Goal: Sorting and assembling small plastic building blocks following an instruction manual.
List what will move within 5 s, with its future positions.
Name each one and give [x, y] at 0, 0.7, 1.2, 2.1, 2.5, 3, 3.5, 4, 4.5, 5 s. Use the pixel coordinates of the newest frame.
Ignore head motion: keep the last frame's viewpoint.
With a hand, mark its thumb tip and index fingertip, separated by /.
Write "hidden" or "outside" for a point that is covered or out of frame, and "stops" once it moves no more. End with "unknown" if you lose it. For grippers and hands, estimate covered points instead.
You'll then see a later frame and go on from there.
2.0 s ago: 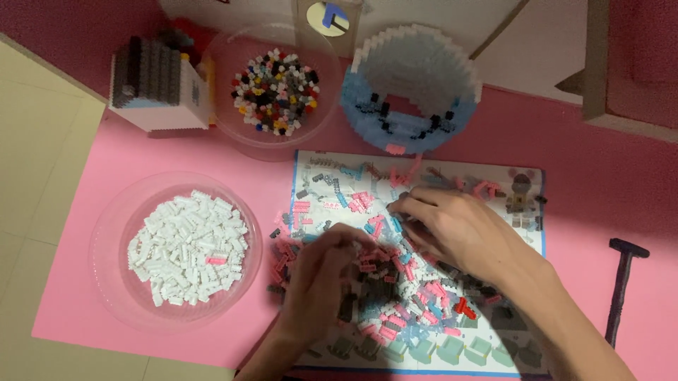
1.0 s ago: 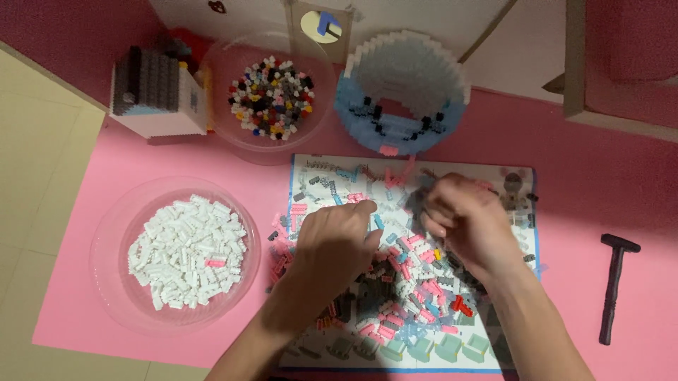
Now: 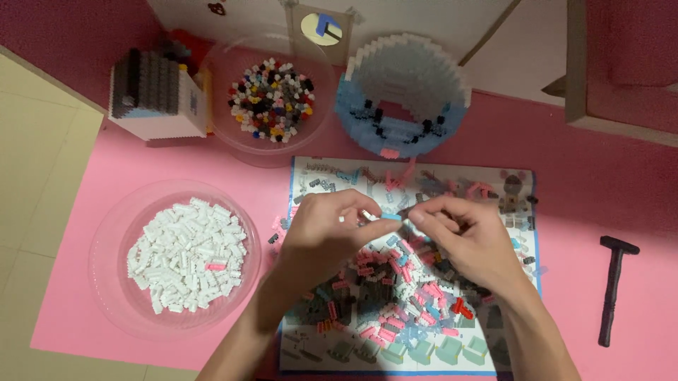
left hand: [391, 223]/[376, 219] [389, 229]/[378, 225] [393, 221]/[383, 235] [356, 234]/[345, 273] [337, 298]/[336, 278] [336, 275]/[330, 268] [343, 281]/[337, 277] [305, 275]/[304, 279] [341, 278]/[344, 255] [342, 264]/[331, 245]
right hand: [416, 222]/[408, 219] [405, 216]/[398, 214] [452, 196]/[449, 200] [391, 205]/[392, 197] [363, 211]/[368, 201] [376, 219]/[381, 211] [368, 238]/[364, 221] [357, 246]/[351, 230] [353, 242]/[350, 227] [364, 251]/[354, 229]

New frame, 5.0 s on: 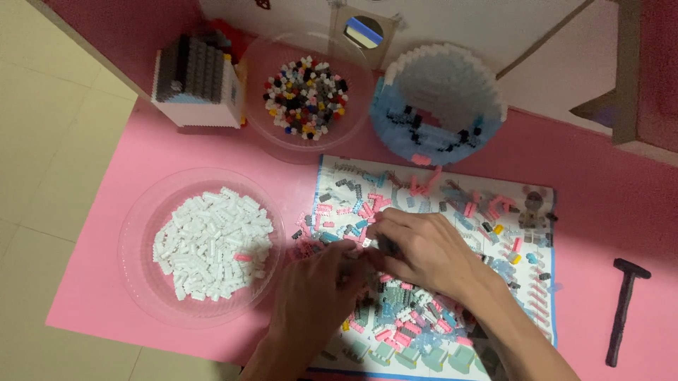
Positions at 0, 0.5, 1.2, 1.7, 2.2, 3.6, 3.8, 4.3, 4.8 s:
handful of small white bricks: hidden hidden hidden hidden hidden [334, 290] [340, 291] [375, 316] [353, 295]
left hand: [362, 271]/[353, 250] [357, 263]/[351, 260] [361, 270]/[361, 259] [346, 289]/[350, 260] [355, 286]/[346, 277] [339, 259]/[332, 287] [334, 256]/[335, 276] [385, 272]/[398, 283] [353, 251]/[374, 266]
right hand: [385, 260]/[376, 237] [414, 269]/[416, 252] [445, 256]/[454, 265] [387, 287]/[381, 260] [377, 289]/[370, 266] [371, 281]/[372, 259] [390, 284]/[384, 254] [379, 352]/[372, 289] [404, 265]/[404, 251]

